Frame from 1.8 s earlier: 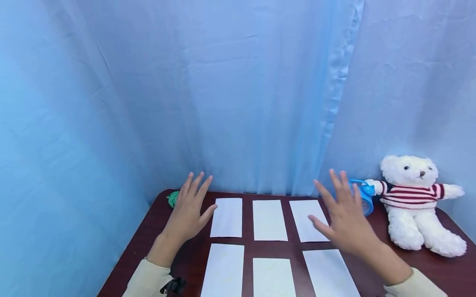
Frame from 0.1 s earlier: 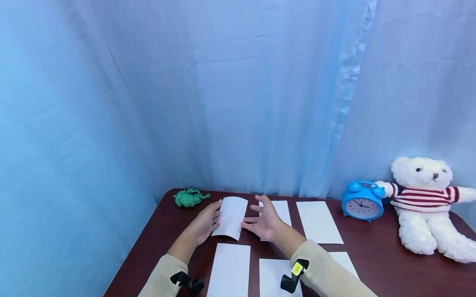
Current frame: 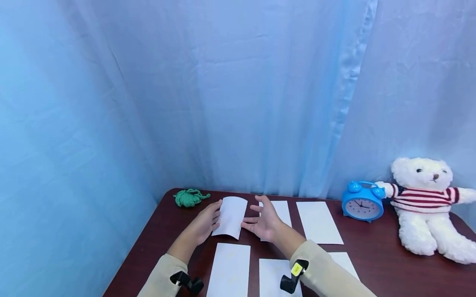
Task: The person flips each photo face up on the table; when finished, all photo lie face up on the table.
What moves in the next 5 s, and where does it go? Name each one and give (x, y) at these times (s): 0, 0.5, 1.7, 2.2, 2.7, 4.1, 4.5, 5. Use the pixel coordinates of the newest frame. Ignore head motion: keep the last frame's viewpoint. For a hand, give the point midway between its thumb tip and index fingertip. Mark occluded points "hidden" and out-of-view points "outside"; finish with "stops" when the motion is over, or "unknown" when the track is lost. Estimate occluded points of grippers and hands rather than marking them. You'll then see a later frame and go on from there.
steak plate photo: (231, 217) (231, 215) (234, 207) (238, 214) stops
left hand: (226, 201) (231, 202) (229, 191) (225, 196) (223, 199) (265, 202) (267, 203) (269, 204)
right hand: (256, 202) (257, 202) (252, 193) (247, 196) (252, 195) (293, 201) (294, 201) (299, 197)

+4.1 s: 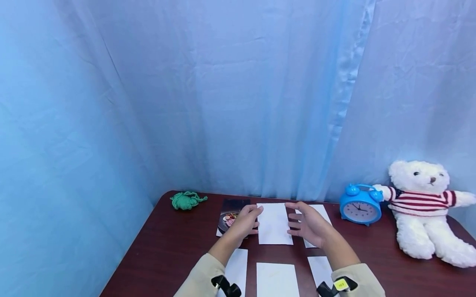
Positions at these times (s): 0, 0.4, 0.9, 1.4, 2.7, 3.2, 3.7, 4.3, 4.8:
ramen bowl photo: (320, 217) (320, 217) (320, 217) (320, 217) (320, 217) (320, 217) (320, 217) (317, 227) (318, 224)
left hand: (263, 205) (265, 206) (267, 208) (271, 204) (262, 201) (259, 204) (277, 205) (307, 210) (308, 212)
right hand: (291, 204) (292, 204) (297, 200) (299, 198) (277, 204) (279, 209) (311, 203) (333, 205) (334, 207)

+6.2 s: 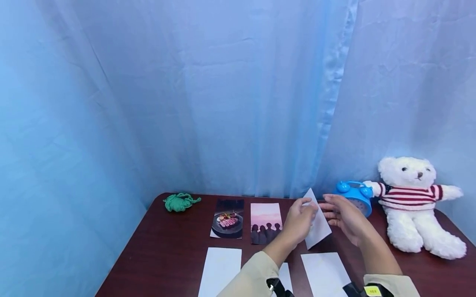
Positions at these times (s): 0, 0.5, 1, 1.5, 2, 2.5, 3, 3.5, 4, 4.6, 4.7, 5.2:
business group photo: (219, 271) (219, 271) (219, 271) (219, 271) (219, 271) (219, 271) (219, 271) (200, 279) (209, 273) (207, 276) (209, 275) (217, 271)
left hand: (317, 200) (308, 197) (299, 204) (278, 206) (248, 216) (222, 233) (214, 237) (217, 239) (225, 245) (237, 237) (235, 232) (229, 225)
right hand: (328, 195) (322, 196) (312, 204) (305, 210) (279, 227) (256, 239) (246, 246) (248, 240) (248, 236) (244, 233) (244, 231) (236, 234)

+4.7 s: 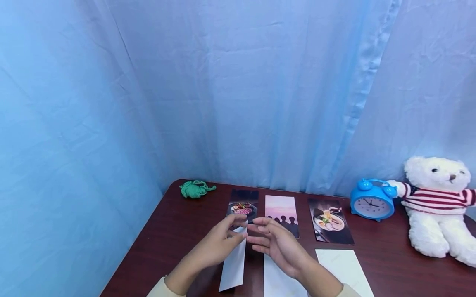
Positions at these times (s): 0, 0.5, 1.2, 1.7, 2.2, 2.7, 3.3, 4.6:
blue sunset landscape photo: (280, 283) (280, 283) (280, 283) (280, 283) (280, 283) (280, 283) (292, 276) (283, 276)
left hand: (251, 222) (245, 215) (238, 216) (232, 221) (245, 225) (270, 233) (281, 248) (288, 251)
right hand: (260, 222) (253, 224) (245, 225) (236, 232) (253, 235) (287, 234) (310, 240) (303, 234)

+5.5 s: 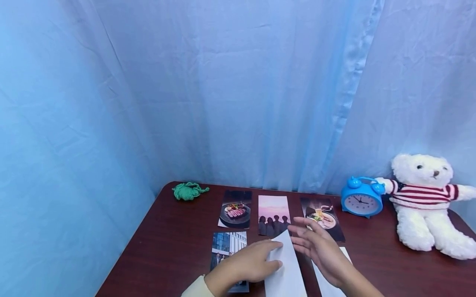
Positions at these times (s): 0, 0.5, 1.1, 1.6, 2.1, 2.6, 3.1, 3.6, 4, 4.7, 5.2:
blue sunset landscape photo: (285, 269) (286, 263) (282, 259) (281, 264) (279, 263) (277, 266) (274, 265) (273, 265) (270, 261) stops
light-colored photo with white back: (330, 281) (330, 281) (330, 281) (330, 281) (330, 281) (330, 281) (330, 281) (330, 281) (330, 281) (331, 268) (325, 265)
left hand: (287, 252) (288, 239) (277, 236) (268, 244) (266, 241) (266, 241) (267, 242) (279, 242) (304, 245) (315, 244) (313, 242)
right hand: (299, 222) (297, 217) (288, 221) (276, 232) (272, 230) (272, 233) (275, 232) (305, 232) (347, 236) (354, 234) (350, 233)

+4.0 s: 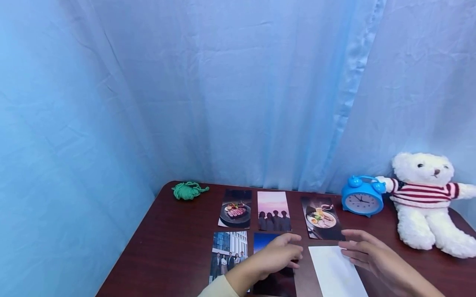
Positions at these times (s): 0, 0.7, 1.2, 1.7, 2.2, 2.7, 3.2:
left hand: (305, 245) (316, 243) (314, 241) (316, 242) (326, 240) (324, 236) (319, 235)
right hand: (348, 235) (355, 233) (351, 232) (355, 228) (358, 225) (351, 223) (340, 227)

